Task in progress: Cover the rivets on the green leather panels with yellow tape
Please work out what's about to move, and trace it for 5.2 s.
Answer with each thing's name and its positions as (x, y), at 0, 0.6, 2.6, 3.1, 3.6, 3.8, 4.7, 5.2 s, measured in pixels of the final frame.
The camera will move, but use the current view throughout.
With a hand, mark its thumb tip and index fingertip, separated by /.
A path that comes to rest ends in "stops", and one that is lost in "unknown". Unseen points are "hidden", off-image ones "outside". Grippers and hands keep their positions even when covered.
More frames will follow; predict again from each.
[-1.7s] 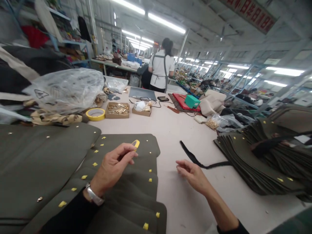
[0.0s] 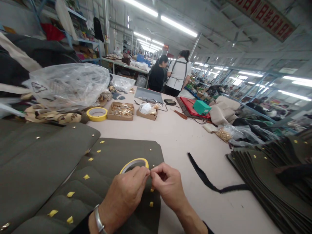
thin yellow tape roll: (134, 171) (128, 170) (127, 169) (132, 175) (131, 176) (130, 176) (128, 172) (128, 172)
left hand: (146, 176)/(149, 180) (135, 181)/(139, 184) (135, 179)/(142, 178) (143, 184)/(146, 166) (140, 183)/(145, 186) (140, 182)/(144, 188) (136, 182)/(140, 186) (136, 182)/(141, 186)
right hand: (153, 172)/(152, 176) (155, 166)/(153, 169) (155, 175)/(153, 174) (151, 182)/(144, 179) (150, 181)/(146, 188) (150, 181)/(147, 186) (156, 166)/(154, 164) (156, 167)/(153, 171)

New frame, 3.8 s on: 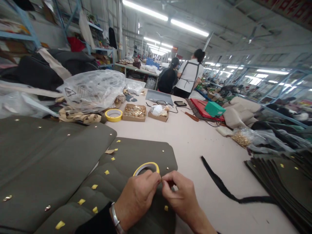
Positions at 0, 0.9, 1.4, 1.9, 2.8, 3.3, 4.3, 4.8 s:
thin yellow tape roll: (146, 174) (143, 170) (143, 171) (147, 165) (149, 171) (145, 170) (143, 167) (144, 165)
left hand: (156, 181)/(159, 187) (151, 181)/(155, 185) (151, 181)/(155, 185) (158, 174)/(161, 167) (158, 181)/(162, 187) (152, 182)/(156, 187) (155, 175)/(156, 179) (156, 173)/(158, 177)
right hand: (166, 181)/(163, 186) (169, 167)/(167, 165) (169, 168)/(166, 172) (174, 186)/(174, 195) (167, 179)/(165, 183) (173, 166)/(172, 170) (172, 166)/(171, 166) (175, 180)/(175, 170)

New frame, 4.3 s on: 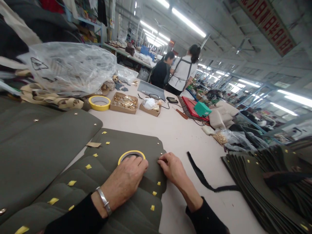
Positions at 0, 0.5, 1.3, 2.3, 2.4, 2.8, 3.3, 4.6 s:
thin yellow tape roll: (132, 161) (134, 159) (145, 165) (138, 159) (140, 155) (139, 159) (138, 160) (144, 160)
left hand: (144, 169)/(145, 173) (146, 168)/(148, 172) (152, 177)/(159, 163) (147, 167)/(149, 169) (148, 165)/(150, 167) (148, 170)/(148, 174) (148, 170)/(149, 173) (151, 168)/(156, 169)
right hand: (161, 160)/(160, 161) (163, 175)/(164, 165) (160, 179)/(152, 178) (167, 161)/(166, 163) (167, 161)/(166, 163) (166, 172)/(165, 176) (164, 178)/(162, 182) (165, 181)/(163, 190)

